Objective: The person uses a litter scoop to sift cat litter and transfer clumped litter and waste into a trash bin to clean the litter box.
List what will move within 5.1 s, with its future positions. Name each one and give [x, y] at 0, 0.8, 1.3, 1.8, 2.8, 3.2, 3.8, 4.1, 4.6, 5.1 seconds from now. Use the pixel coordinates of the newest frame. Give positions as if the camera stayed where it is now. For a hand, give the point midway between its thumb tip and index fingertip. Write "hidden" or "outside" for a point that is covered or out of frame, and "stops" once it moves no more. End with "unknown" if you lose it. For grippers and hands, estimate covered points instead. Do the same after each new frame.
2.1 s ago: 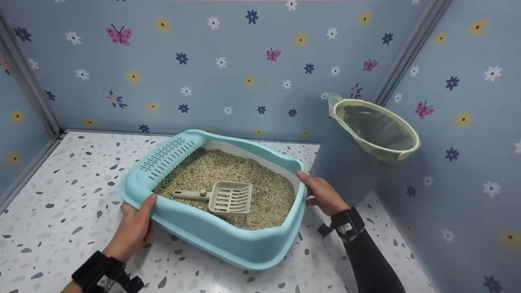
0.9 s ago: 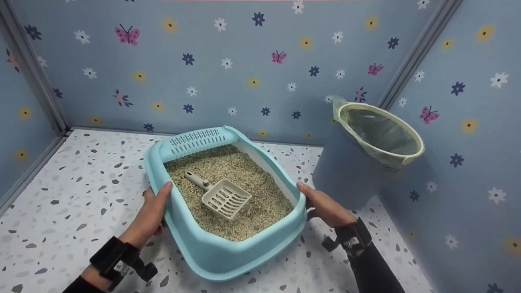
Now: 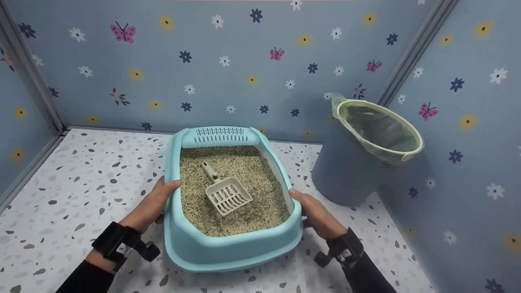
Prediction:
beige slotted litter scoop: [225, 192] [225, 192] [225, 193] [224, 195] [241, 194] [263, 207] [265, 207] [261, 200] [246, 183] [241, 172]
right hand: [280, 191] [257, 159] [213, 173] [221, 177] [257, 174] [273, 182] [262, 194] [254, 193] [249, 180] [249, 177]

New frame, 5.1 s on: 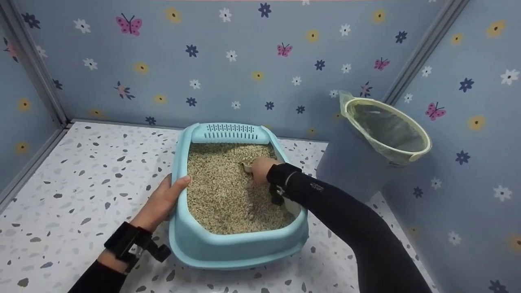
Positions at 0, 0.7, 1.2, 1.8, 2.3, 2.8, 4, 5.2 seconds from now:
beige slotted litter scoop: [247, 169] [248, 168] [247, 166] [234, 165] [223, 163] [225, 161] [243, 149] [246, 154]

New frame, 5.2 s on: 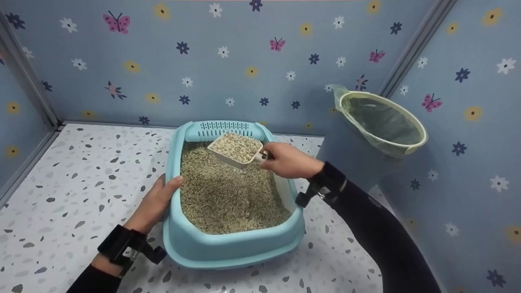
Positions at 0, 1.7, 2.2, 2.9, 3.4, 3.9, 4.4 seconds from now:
beige slotted litter scoop: [240, 151] [247, 155] [247, 158] [247, 159] [252, 162] stops

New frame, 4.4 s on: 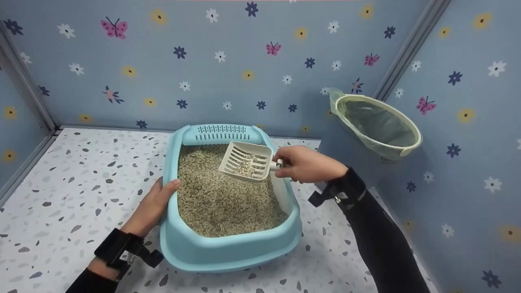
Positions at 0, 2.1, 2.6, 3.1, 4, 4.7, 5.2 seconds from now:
beige slotted litter scoop: [251, 162] hidden hidden [232, 164] [215, 170] [204, 178] [220, 163]

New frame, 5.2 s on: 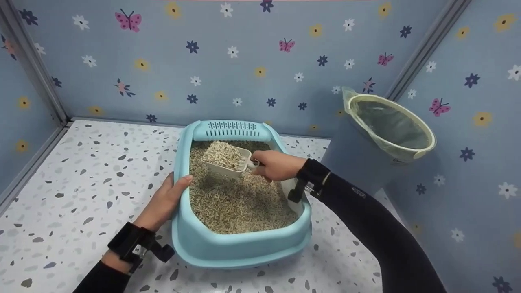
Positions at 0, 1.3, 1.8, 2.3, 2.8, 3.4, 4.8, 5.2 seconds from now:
beige slotted litter scoop: [231, 160] [256, 159] [260, 165] [253, 162] [262, 165] hidden [272, 165] [266, 161]
right hand: [247, 166] [273, 167] stops

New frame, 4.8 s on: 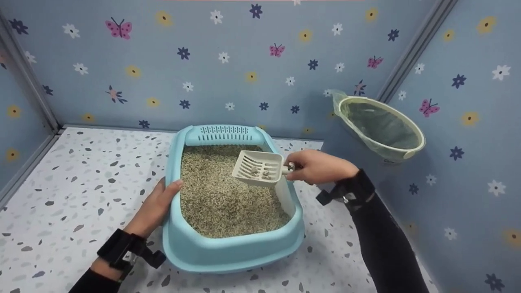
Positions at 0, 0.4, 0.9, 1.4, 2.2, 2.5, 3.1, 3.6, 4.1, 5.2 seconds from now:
beige slotted litter scoop: [263, 168] [257, 165] [272, 155] [322, 119] [371, 109] [374, 112] [366, 112] [373, 106] [286, 114] [220, 176]
right hand: [274, 170] [274, 169] [288, 163] [338, 134] [382, 125] [391, 126] [381, 120] [387, 119] [303, 127] [235, 184]

